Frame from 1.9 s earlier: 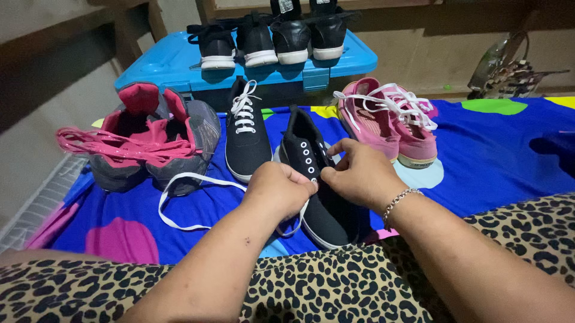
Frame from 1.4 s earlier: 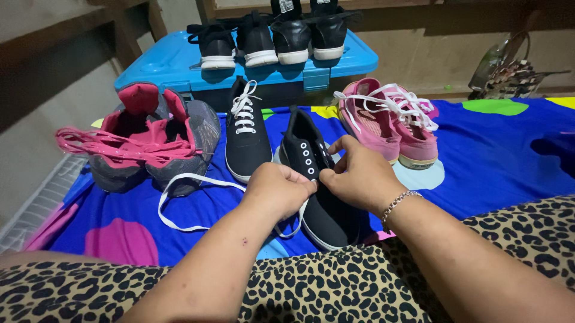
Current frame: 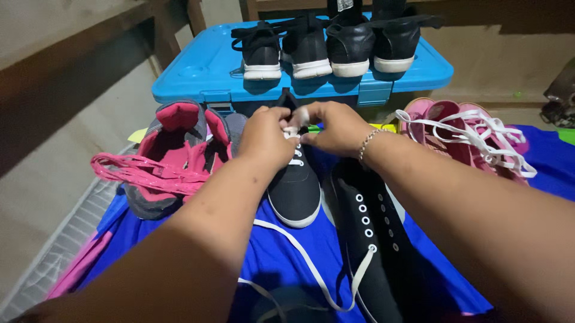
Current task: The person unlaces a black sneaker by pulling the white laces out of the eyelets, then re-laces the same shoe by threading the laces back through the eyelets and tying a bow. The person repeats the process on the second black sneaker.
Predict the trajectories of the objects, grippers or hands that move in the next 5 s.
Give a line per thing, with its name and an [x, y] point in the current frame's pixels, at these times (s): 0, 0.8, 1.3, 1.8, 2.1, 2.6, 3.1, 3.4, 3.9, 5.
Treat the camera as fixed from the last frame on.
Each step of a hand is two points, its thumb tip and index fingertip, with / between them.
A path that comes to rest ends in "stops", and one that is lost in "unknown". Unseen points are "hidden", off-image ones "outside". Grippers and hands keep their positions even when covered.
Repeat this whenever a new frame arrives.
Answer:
black canvas sneaker with tied white laces: [293, 170] [294, 177] [292, 191] [294, 196] [295, 196] [295, 197] [294, 197] [296, 198] [297, 193] [313, 220]
loose white shoelace: [310, 262] [310, 262] [310, 262] [310, 262] [310, 262] [310, 262] [310, 262] [310, 262] [310, 262] [247, 256]
left hand: [298, 138]/[292, 117] [292, 157]/[282, 122] [278, 160]/[279, 157] [274, 161]/[277, 167] [278, 157]/[281, 161] [281, 142]/[278, 147] [276, 161]/[273, 162] [283, 162]/[275, 165] [290, 157]/[289, 159] [381, 255]/[378, 265]
right hand: [300, 143]/[294, 127] [311, 143]/[299, 127] [301, 147]/[291, 142] [300, 154]/[290, 148] [303, 159]/[293, 150] [291, 146]/[295, 136] [293, 136]/[298, 137] [298, 133]/[301, 135] [320, 137]/[328, 124] [406, 258]/[411, 282]

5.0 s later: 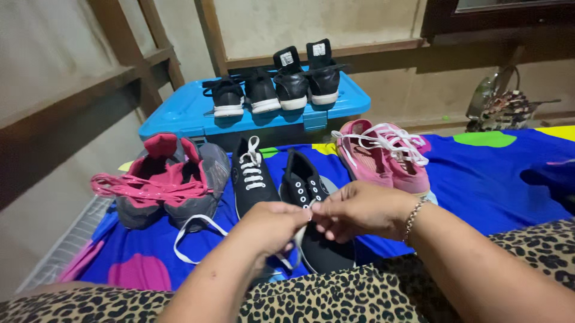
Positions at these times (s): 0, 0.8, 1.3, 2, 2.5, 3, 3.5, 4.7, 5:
black canvas sneaker with empty eyelets: [314, 205] [314, 208] [304, 207] [315, 209] [319, 212] [317, 215] [313, 214] [312, 220] [311, 219]
loose white shoelace: [211, 221] [315, 208] [278, 220] [325, 225] [324, 227] [323, 227] [314, 230] [306, 239] [305, 236]
left hand: [307, 215]/[307, 224] [318, 226]/[311, 194] [354, 247]/[346, 251] [314, 217]/[314, 202] [314, 221]/[313, 213] [310, 216]/[305, 215] [303, 205]/[300, 204] [293, 203]/[294, 224] [291, 200]/[295, 216]
right hand: [317, 208]/[323, 226] [368, 172]/[367, 175] [352, 194]/[358, 199] [333, 209]/[333, 208] [325, 213]/[332, 201] [310, 211]/[321, 200] [312, 210]/[315, 209] [320, 214]/[314, 214] [320, 215]/[307, 216]

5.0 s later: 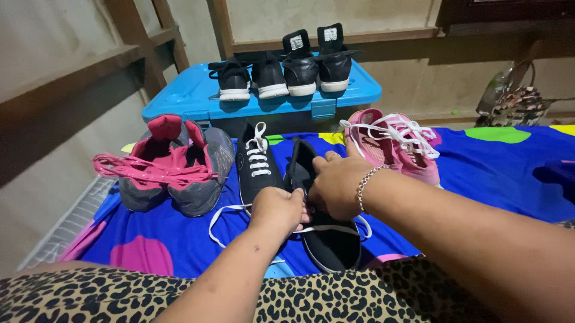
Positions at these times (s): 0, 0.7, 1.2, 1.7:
loose white shoelace: [314, 228] [314, 231] [307, 239] [300, 228]
left hand: [301, 191]/[305, 207] [310, 184]/[298, 180] [301, 169]/[299, 175] [272, 143]/[278, 146]
right hand: [332, 207]/[318, 208] [312, 189]/[314, 181] [309, 184]/[313, 181] [317, 194]/[319, 170]

